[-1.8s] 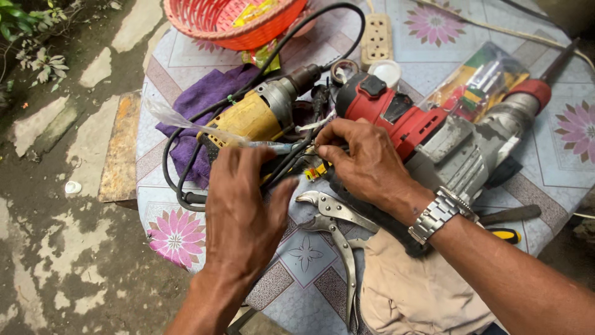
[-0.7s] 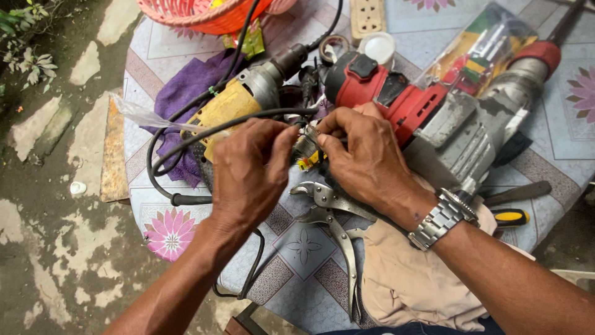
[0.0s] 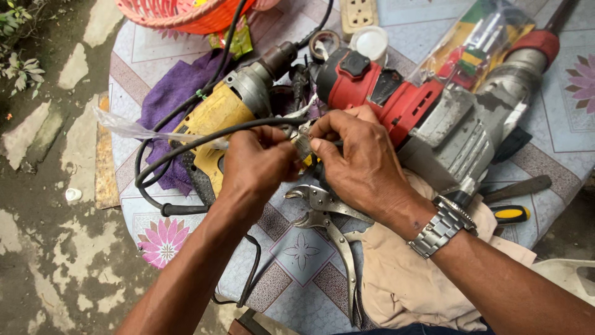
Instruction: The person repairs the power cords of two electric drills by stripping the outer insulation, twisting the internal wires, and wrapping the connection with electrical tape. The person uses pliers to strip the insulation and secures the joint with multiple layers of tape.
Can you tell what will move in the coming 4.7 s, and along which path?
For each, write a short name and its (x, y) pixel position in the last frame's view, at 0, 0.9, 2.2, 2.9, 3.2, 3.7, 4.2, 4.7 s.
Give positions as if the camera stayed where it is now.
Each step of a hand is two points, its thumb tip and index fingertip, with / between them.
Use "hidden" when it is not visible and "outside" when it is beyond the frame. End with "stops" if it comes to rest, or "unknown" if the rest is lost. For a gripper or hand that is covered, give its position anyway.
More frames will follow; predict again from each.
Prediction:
roll of black electrical tape: (324, 45) (324, 45) (324, 45) (324, 45) (324, 45) (324, 45) (324, 45) (325, 27)
black power cord: (181, 148) (184, 162) (174, 141) (177, 157) (177, 157) (181, 162) (145, 147) (172, 116)
left hand: (295, 143)/(293, 143) (297, 144)/(293, 127) (284, 130)/(286, 140) (278, 129)/(282, 128) (276, 131)/(280, 132) (278, 138)/(284, 154) (257, 129)/(261, 168) (338, 25)/(336, 34)
right hand: (316, 145)/(318, 140) (313, 142)/(316, 137) (312, 144)/(312, 136) (298, 143)/(302, 138) (294, 146)/(298, 140) (295, 146)/(301, 145) (295, 147)/(302, 145) (299, 139)/(300, 136)

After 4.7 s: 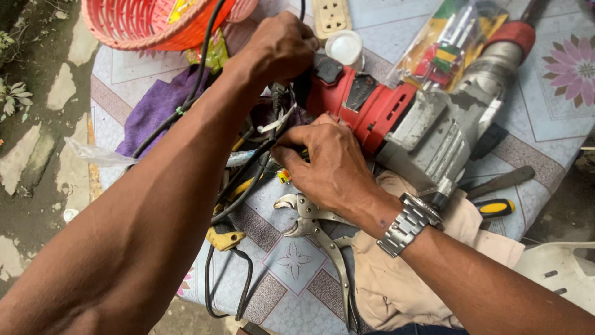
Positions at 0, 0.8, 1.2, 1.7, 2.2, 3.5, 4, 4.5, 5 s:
roll of black electrical tape: (294, 41) (292, 9) (242, 77) (227, 156) (252, 163) (266, 171) (270, 178) (269, 176) (266, 190)
black power cord: (153, 136) (131, 160) (119, 191) stops
left hand: (312, 38)/(311, 46) outside (210, 63)/(230, 52) (209, 156)/(211, 119) (238, 148)/(244, 128) (261, 188)/(269, 180) (267, 182)/(279, 177) (265, 179)/(277, 178) (258, 178)/(260, 170)
right hand: (278, 153)/(280, 150) (277, 162)/(280, 151) (289, 159)/(282, 137) (304, 144)/(289, 124) (281, 133)/(276, 148) (279, 152)/(276, 147) (279, 163)/(272, 148) (280, 164)/(270, 152) (278, 165)/(270, 155)

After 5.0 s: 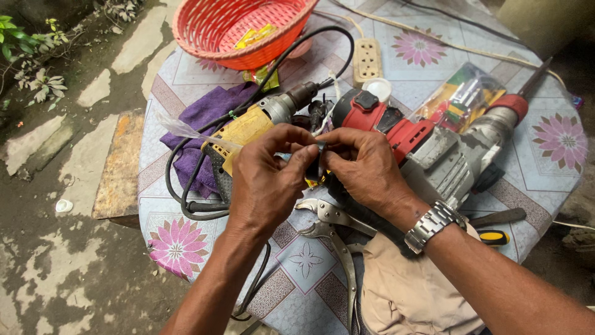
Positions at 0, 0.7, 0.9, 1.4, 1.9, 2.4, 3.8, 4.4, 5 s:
roll of black electrical tape: (317, 160) (316, 158) (315, 154) (319, 145) (336, 124) (313, 169) (316, 180) stops
black power cord: (172, 155) (172, 155) (172, 155) (172, 155) (172, 155) (171, 186) (162, 139) (156, 146) (91, 125)
left hand: (313, 150)/(313, 146) (307, 133)/(300, 134) (301, 127)/(295, 129) (285, 119)/(289, 130) (292, 172)/(289, 169) (280, 140)/(279, 136) (182, 133)/(168, 118) (179, 139)/(182, 140) (131, 108)/(119, 104)
right hand: (321, 151)/(313, 145) (324, 155)/(310, 148) (320, 150)/(314, 152) (325, 142)/(320, 148) (341, 125)/(327, 135) (318, 168)/(311, 163) (322, 174)/(318, 168) stops

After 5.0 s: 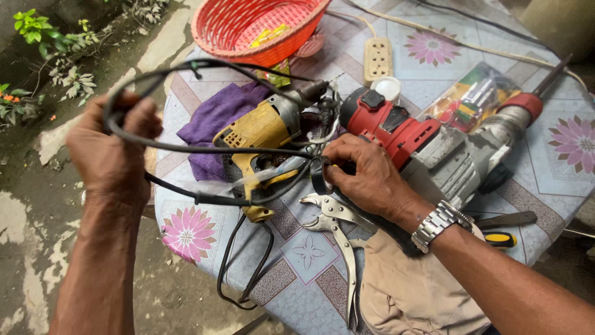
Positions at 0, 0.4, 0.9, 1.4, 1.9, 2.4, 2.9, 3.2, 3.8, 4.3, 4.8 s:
roll of black electrical tape: (319, 176) (324, 176) (327, 173) (331, 167) (334, 171) (331, 166) (331, 163) (332, 165) (329, 169) (322, 169) (323, 169)
black power cord: (113, 121) (156, 56) (278, 30) (261, 37) (236, 24) (158, 72) (201, 79) (202, 72) (184, 80) (174, 104) (171, 122)
left hand: (147, 105)/(137, 102) (167, 12)/(186, 20) outside (289, 2)/(293, 9) (170, 95)/(173, 96) (125, 104)/(127, 110) (191, 96)/(193, 62) (275, 86)/(286, 87) (266, 81)/(270, 95) (263, 94)/(264, 117) (256, 99)/(272, 122)
right hand: (328, 171)/(322, 166) (331, 170)/(325, 163) (337, 169)/(334, 159) (339, 161)/(336, 150) (336, 165)/(333, 156) (334, 163)/(333, 154) (337, 158)/(334, 151) (336, 160)/(335, 153) (335, 164)/(330, 154) (331, 164)/(325, 156) (332, 161)/(325, 152)

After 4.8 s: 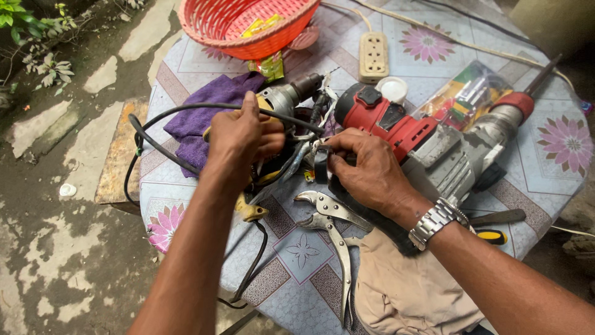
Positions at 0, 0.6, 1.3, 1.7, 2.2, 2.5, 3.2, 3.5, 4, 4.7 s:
black power cord: (163, 115) (140, 144) (145, 87) (169, 113) (118, 33) (159, 11) (97, 78) (86, 36) (127, 12) (114, 110)
left hand: (252, 92)/(269, 116) (127, 135)/(152, 121) (71, 23)/(94, 19) (100, 17)/(102, 0) outside outside (41, 13)/outside outside outside (32, 14)/(29, 12)

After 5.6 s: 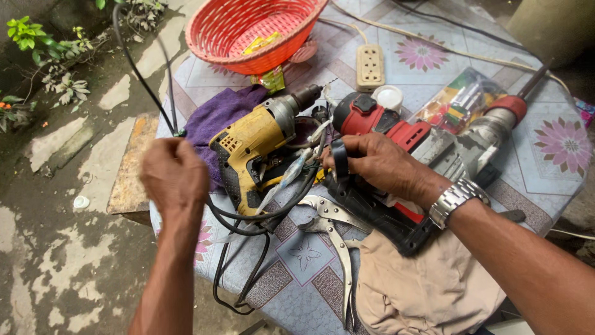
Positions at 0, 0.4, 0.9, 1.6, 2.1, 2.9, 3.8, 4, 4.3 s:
roll of black electrical tape: (339, 158) (337, 158) (335, 165) (338, 162) (332, 169) (334, 168) (312, 188) (309, 203) (306, 192)
black power cord: (212, 207) (185, 206) (213, 291) (227, 232) stops
clear plastic strip: (274, 193) (294, 167) (233, 236) stops
left hand: (189, 148)/(188, 153) (309, 186)/(308, 194) (275, 157)/(270, 152) (305, 167)/(307, 163) (317, 156)/(321, 160) (304, 153)/(321, 171) (312, 195)/(312, 198) (306, 195)/(308, 209) (296, 178)/(302, 194)
right hand: (330, 165)/(324, 167) (328, 162)/(325, 167) (326, 164)/(323, 169) (324, 161)/(322, 168) (326, 167)/(326, 163) (329, 167)/(327, 163) (336, 161)/(331, 143) (337, 163)/(328, 148) (327, 158)/(324, 149)

